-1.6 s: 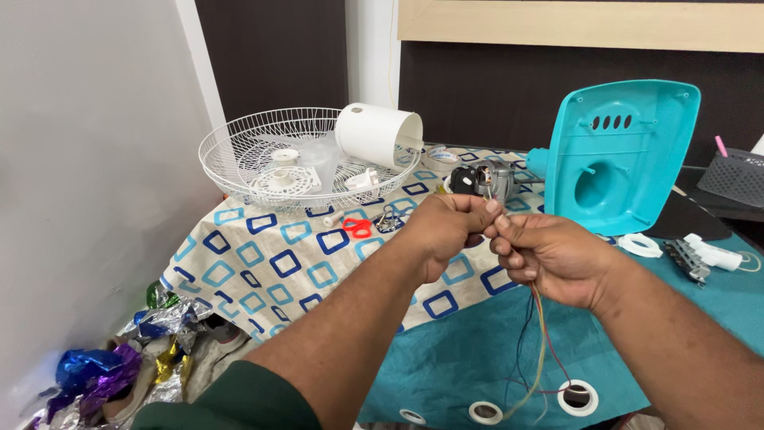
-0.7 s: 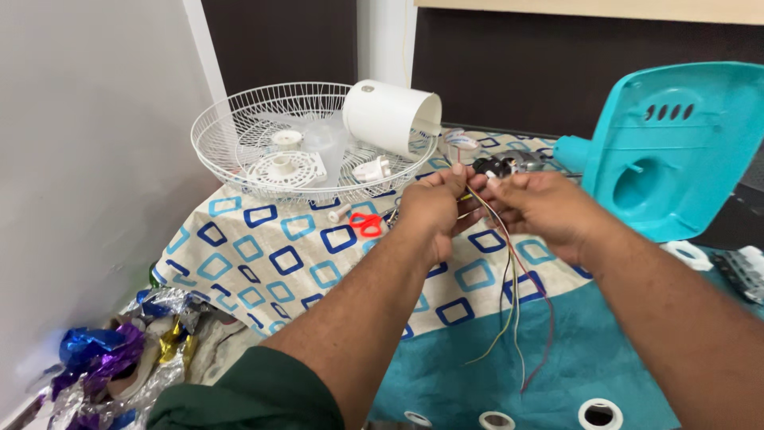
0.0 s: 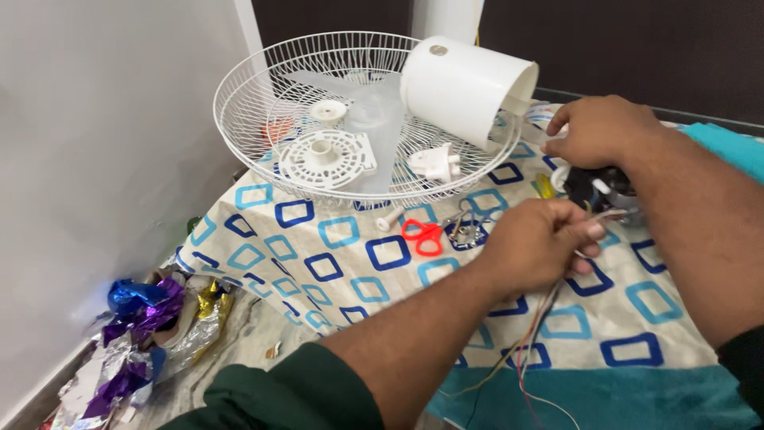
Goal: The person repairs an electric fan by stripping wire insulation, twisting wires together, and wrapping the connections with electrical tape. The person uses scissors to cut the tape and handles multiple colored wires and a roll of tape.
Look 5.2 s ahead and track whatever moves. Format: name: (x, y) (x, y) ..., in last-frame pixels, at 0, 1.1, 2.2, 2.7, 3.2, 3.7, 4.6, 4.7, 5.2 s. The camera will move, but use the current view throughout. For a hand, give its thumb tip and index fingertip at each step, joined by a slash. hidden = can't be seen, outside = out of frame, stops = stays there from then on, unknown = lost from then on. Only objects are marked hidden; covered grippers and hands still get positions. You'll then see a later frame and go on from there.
bundle of colored wires: (549, 296) (471, 282) (464, 295) (465, 296) (461, 297) (457, 300) (480, 312) (480, 312) (486, 309)
roll of clear tape: (543, 125) (550, 121) (526, 224) (527, 231) (533, 202) (543, 212) (503, 220) (504, 220) (506, 214)
left hand: (597, 229)/(596, 241) (495, 194)/(501, 206) (520, 223)/(505, 207) (517, 214)/(494, 213) (508, 221)/(491, 211) (495, 203)/(485, 221) (501, 205)/(481, 211) (504, 206)/(480, 211) (509, 205)/(487, 208)
right hand: (550, 153)/(559, 131) (578, 131)/(587, 106) (549, 193)/(539, 195) (514, 246)/(512, 210) (560, 185)/(572, 171) (534, 212)/(540, 195) (517, 225)/(512, 212) (517, 227)/(515, 216) (530, 224)/(521, 214)

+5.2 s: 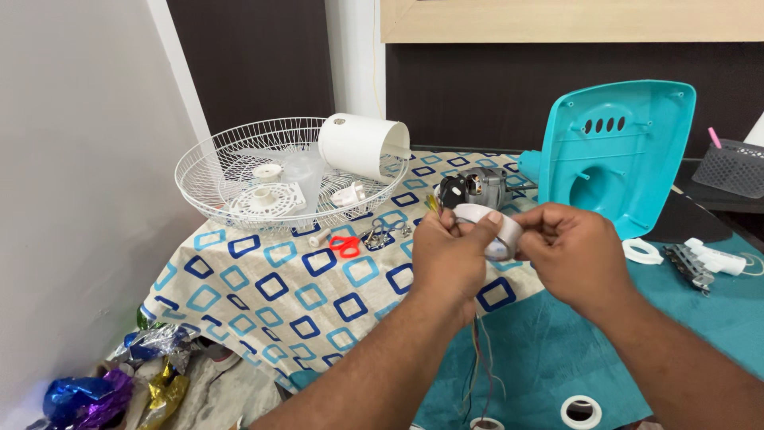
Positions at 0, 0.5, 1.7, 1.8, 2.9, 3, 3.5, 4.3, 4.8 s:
bundle of colored wires: (476, 322) (451, 300) (453, 325) (451, 324) (518, 244) stops
roll of clear tape: (487, 231) (459, 213) (488, 240) stops
left hand: (495, 217)/(474, 220) (432, 204)/(429, 216) (453, 220)/(462, 236) (450, 220)/(460, 237) (517, 236)/(529, 267) (513, 243)/(531, 269) (511, 242)/(522, 262) (501, 243)/(508, 264) (506, 244)/(507, 259)
right hand: (517, 234)/(508, 225) (564, 218)/(560, 215) (535, 260)/(532, 243) (527, 260)/(522, 246) (540, 216)/(531, 226) (537, 218)/(532, 227) (541, 220)/(534, 226) (530, 244)/(520, 246) (524, 241)/(515, 248)

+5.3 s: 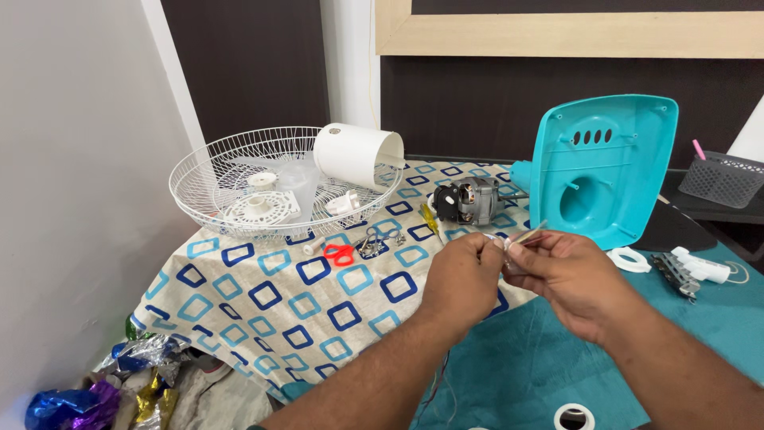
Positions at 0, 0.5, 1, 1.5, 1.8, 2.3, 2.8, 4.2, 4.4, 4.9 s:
bundle of colored wires: (506, 244) (508, 247) (506, 260) (508, 252) (506, 252) (509, 248) (509, 248) (504, 251) stops
strip of clear tape: (500, 244) (510, 239) (521, 234) (501, 230) (489, 222) (490, 219) (486, 217) (500, 221) (516, 221) (509, 222)
left hand: (497, 244)/(498, 263) (502, 246)/(501, 259) (506, 256)/(511, 263) (507, 253)/(498, 260) (502, 251)/(493, 255) (506, 250)/(504, 247) (508, 245)/(504, 251) (504, 247)/(504, 247) (511, 258)/(511, 252) (510, 256)/(507, 254)
right hand: (514, 243)/(505, 248) (514, 255)/(509, 255) (518, 261)/(515, 250) (519, 256)/(524, 244) (518, 253)/(520, 239) (521, 247)/(520, 239) (521, 243)/(512, 239) (520, 248)/(514, 246) stops

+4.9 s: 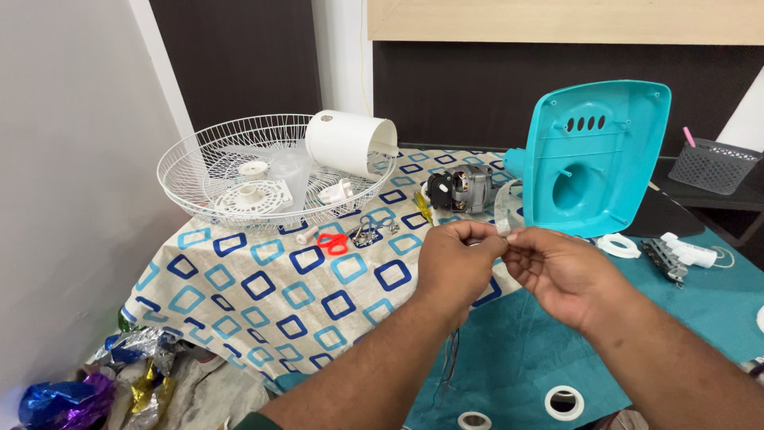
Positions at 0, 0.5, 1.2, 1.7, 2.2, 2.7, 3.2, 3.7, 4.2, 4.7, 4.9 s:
bundle of colored wires: (499, 240) (500, 245) (505, 239) (500, 234) (494, 233) (482, 247) (487, 257) (478, 241) (469, 243) (449, 238) (445, 240)
strip of clear tape: (504, 208) (484, 210) (491, 202) (492, 195) (493, 200) (497, 229) (516, 244) (524, 238) (517, 242) (498, 244) (502, 239)
left hand: (504, 241)/(502, 240) (487, 243)/(487, 246) (501, 237)/(500, 235) (512, 229)/(512, 231) (495, 228)/(496, 234) (491, 248)/(492, 254) (495, 261)/(490, 267) (495, 248)/(503, 262) (488, 252)/(495, 262) (469, 250)/(473, 267) (466, 250)/(470, 268)
right hand: (519, 232)/(513, 236) (513, 244)/(508, 235) (514, 237)/(512, 233) (522, 226)/(524, 224) (510, 229)/(506, 235) (525, 230)/(507, 251) (517, 263)/(511, 270) (514, 255)/(505, 259) (501, 258)/(498, 264) (499, 242)/(502, 258) (497, 241)/(494, 254)

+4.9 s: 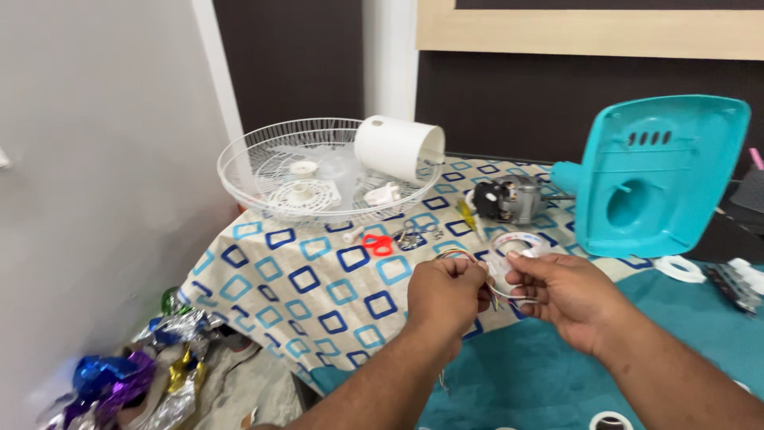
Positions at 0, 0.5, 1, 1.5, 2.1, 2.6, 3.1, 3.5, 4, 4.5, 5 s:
bundle of colored wires: (463, 253) (455, 242) (452, 241) (454, 243) (531, 229) (537, 228) (529, 225) (528, 225) (531, 227) stops
red-handled scissors: (381, 244) (381, 244) (522, 253) (562, 270) (618, 264) (631, 256) (629, 275) (630, 277) (618, 270) (617, 268) (626, 274)
strip of clear tape: (522, 254) (495, 231) (493, 231) (494, 225) (582, 219) (585, 223) (577, 220) (582, 232) (580, 246) (582, 260) hidden
left hand: (485, 264)/(489, 282) (462, 245)/(470, 255) (460, 240)/(469, 248) (463, 241)/(477, 247) (547, 236)/(556, 240) (553, 232)/(562, 238) (546, 230)/(554, 241) (544, 237)/(552, 245) (548, 243)/(551, 242) (553, 244)/(557, 253) (553, 249)/(555, 256)
right hand: (516, 256)/(512, 269) (509, 285)/(498, 260) (510, 281)/(519, 268) (554, 283)/(539, 273) (587, 275)/(584, 264) (576, 276)/(585, 264) (589, 294)/(574, 289) (585, 285)/(558, 294) (580, 281)/(570, 296) (575, 275)/(570, 295) (574, 283)/(572, 297)

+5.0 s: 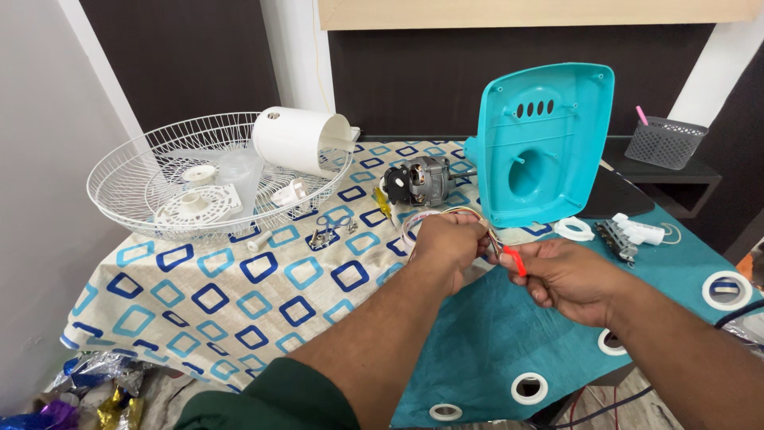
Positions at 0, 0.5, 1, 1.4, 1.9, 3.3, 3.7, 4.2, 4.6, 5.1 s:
bundle of colored wires: (463, 209) (464, 209) (452, 215) (441, 213) (432, 218) (437, 240) (431, 240) (420, 227) (418, 217) (446, 233)
red-handled scissors: (510, 256) (511, 260) (505, 257) (514, 259) (546, 261) hidden hidden hidden (556, 260) hidden
left hand: (487, 224)/(489, 231) (488, 231)/(483, 238) (482, 234)/(484, 237) (464, 221)/(473, 222) (456, 229)/(459, 223) (443, 234)/(451, 247) (444, 237)/(447, 251) (422, 224)/(429, 227) (406, 214)/(417, 214) (471, 263)/(479, 285)
right hand: (508, 256)/(507, 269) (510, 259)/(514, 274) (502, 257)/(503, 269) (507, 264)/(514, 265) (556, 260)/(553, 256) (471, 257)/(468, 267) (475, 261)/(472, 263) (487, 245)/(473, 257) (475, 260)/(456, 252) (487, 190)/(466, 194)

